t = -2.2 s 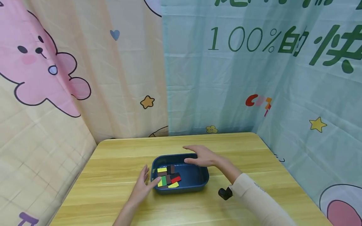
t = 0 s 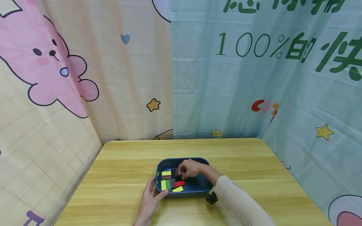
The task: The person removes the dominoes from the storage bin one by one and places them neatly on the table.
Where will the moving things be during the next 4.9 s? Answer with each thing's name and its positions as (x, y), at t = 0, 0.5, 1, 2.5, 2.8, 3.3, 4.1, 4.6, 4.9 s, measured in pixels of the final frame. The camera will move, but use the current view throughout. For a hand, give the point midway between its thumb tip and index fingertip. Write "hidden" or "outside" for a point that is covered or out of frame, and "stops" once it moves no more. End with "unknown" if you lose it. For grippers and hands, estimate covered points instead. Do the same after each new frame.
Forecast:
black domino: (179, 178) (194, 162) (207, 156) (220, 168) stops
right hand: (179, 178) (193, 165) (207, 158) (221, 168) (217, 164) (202, 160) (178, 176) (177, 185) (177, 185)

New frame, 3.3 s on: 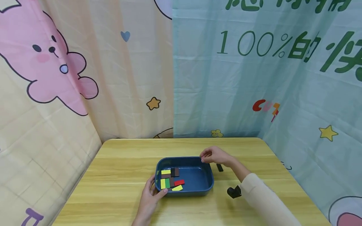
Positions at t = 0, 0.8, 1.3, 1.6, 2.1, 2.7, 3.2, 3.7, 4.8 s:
red domino: (179, 183) (179, 183) (178, 183) (177, 182) (181, 175) (194, 163) (206, 158) (223, 159) (227, 165)
right hand: (201, 160) (177, 175) (176, 184) (176, 184) (179, 176) (193, 164) (205, 158) (222, 160) (226, 160)

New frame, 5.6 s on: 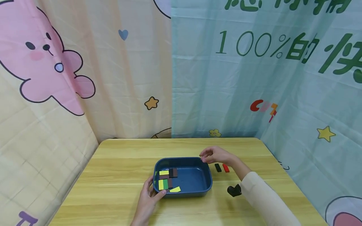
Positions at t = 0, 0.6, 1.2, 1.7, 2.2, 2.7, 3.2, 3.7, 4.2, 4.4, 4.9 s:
yellow domino: (175, 190) (175, 190) (175, 190) (175, 190) (175, 190) (178, 186) (181, 172) (194, 162) (210, 153) (216, 152) (231, 161)
right hand: (201, 159) (190, 163) (178, 177) (174, 189) (175, 192) (178, 187) (181, 174) (194, 164) (211, 156) (217, 155) (231, 164)

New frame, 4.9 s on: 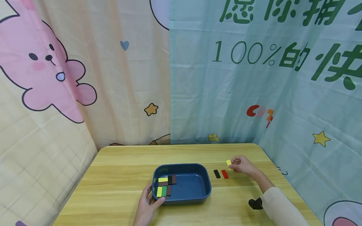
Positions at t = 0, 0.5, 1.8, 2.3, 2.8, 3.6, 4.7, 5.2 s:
yellow domino: (230, 164) (232, 173) stops
right hand: (229, 167) (232, 174) (227, 170) (215, 167) (197, 168) (173, 178) (162, 200) (162, 200)

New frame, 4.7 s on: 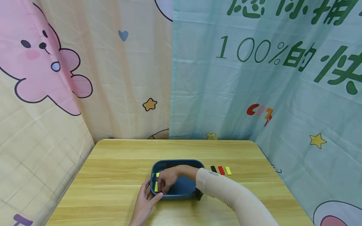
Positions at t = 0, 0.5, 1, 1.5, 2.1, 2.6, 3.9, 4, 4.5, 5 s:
brown domino: hidden hidden hidden hidden (168, 186) (172, 180) (200, 165) (204, 164) (220, 161) (232, 167)
right hand: (161, 195) (161, 195) (163, 196) (162, 195) (166, 187) (172, 181) (201, 167) (204, 166) (219, 163) (232, 168)

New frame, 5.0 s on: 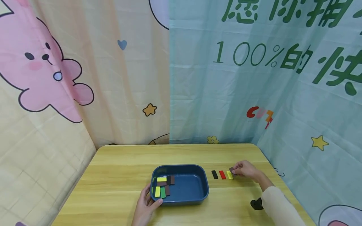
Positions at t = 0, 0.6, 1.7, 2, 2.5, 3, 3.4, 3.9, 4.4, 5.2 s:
right hand: (232, 172) (236, 176) (230, 170) (225, 168) (212, 165) (199, 166) (188, 167) (176, 174) (170, 178) (170, 186)

